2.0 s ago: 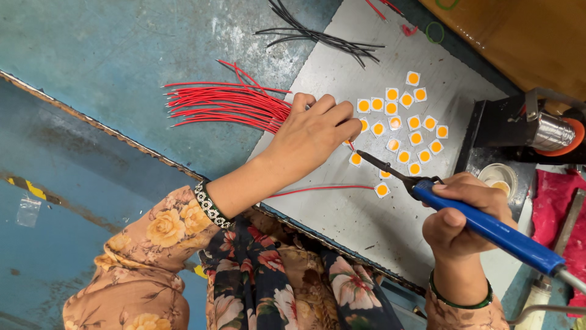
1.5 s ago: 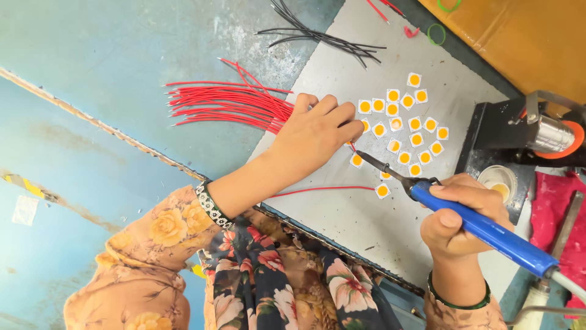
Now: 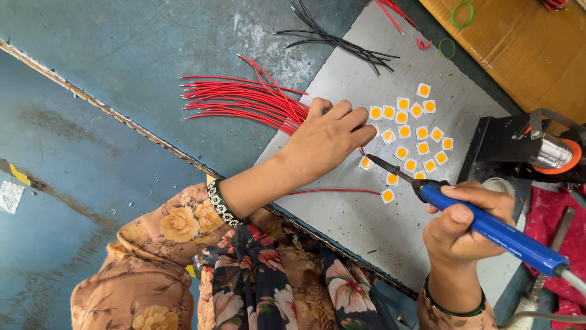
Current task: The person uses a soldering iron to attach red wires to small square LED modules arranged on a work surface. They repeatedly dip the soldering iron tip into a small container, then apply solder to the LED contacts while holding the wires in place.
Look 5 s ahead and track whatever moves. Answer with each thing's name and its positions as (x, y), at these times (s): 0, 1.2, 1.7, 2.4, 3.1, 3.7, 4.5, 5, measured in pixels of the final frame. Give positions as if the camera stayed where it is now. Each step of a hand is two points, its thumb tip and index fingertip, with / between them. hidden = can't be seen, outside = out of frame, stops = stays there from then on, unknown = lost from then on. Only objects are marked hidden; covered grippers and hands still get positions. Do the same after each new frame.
blue soldering iron: (465, 213) (465, 209) (459, 209) (458, 209) (508, 206) (531, 195) (517, 185) (505, 189)
red wire: (300, 108) (295, 110) (294, 113) (293, 113) (294, 111) (299, 123) (302, 166) (302, 166)
square LED module: (366, 162) (366, 162) (366, 162) (366, 162) (366, 162) (369, 160) (362, 176) (362, 176)
red wire: hidden hidden hidden hidden hidden hidden (285, 81) (308, 92)
left hand: (354, 141)/(366, 134) (355, 144)/(366, 136) (357, 147)/(367, 140) (356, 145)/(367, 139) (355, 143)/(366, 138) (347, 153)/(358, 147) (295, 126)/(307, 122) (329, 117)/(342, 118)
right hand: (457, 211)/(462, 189) (457, 203)/(459, 188) (449, 207)/(455, 188) (447, 205)/(453, 188) (563, 222)/(541, 203) outside/(553, 204) (582, 218)/(533, 195) (579, 221)/(532, 195)

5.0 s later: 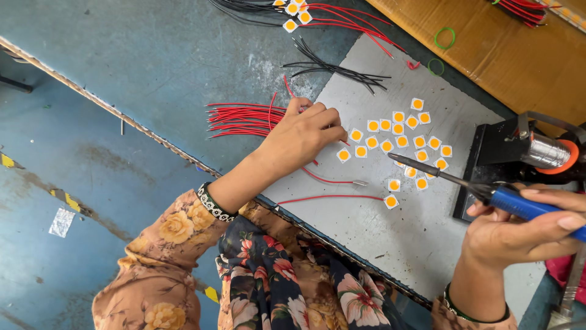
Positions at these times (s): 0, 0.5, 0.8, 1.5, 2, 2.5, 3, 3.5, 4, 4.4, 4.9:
blue soldering iron: (499, 197) (470, 203) (469, 204) (465, 201) (470, 193) (463, 198) (430, 204) (417, 205) (420, 204) (412, 204) (417, 203)
red wire: (309, 117) (295, 163) (295, 162) (301, 163) (294, 161) (286, 155) stops
square LED module: (343, 155) (343, 155) (343, 155) (343, 155) (339, 157) (343, 170) stops
left hand: (329, 138)/(341, 138) (324, 181)/(336, 171) (327, 163)/(324, 156) (337, 170)/(332, 167) (334, 158)/(336, 150) (329, 165)/(331, 159) stops
right hand: (570, 223)/(529, 203) (502, 215)/(492, 194) (499, 215)/(490, 194) (491, 209)/(485, 186) (519, 203)/(498, 186) (495, 208)/(479, 187) (421, 210)/(427, 183) (405, 209)/(413, 187) (406, 210)/(415, 185) (398, 207)/(408, 186) (405, 209)/(414, 185)

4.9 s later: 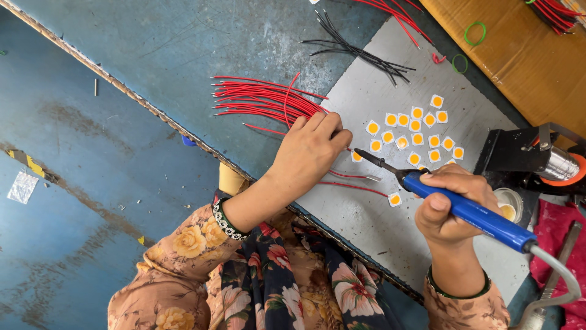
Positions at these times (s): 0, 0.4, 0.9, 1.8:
blue soldering iron: (442, 195) (477, 202) (516, 209) (522, 208)
left hand: (340, 147)/(345, 139) (338, 146)/(344, 139) (332, 153)/(335, 138) (359, 130)/(364, 123)
right hand: (433, 201)/(437, 176) (500, 218)/(499, 190) (579, 236)/(532, 218) outside/(565, 207)

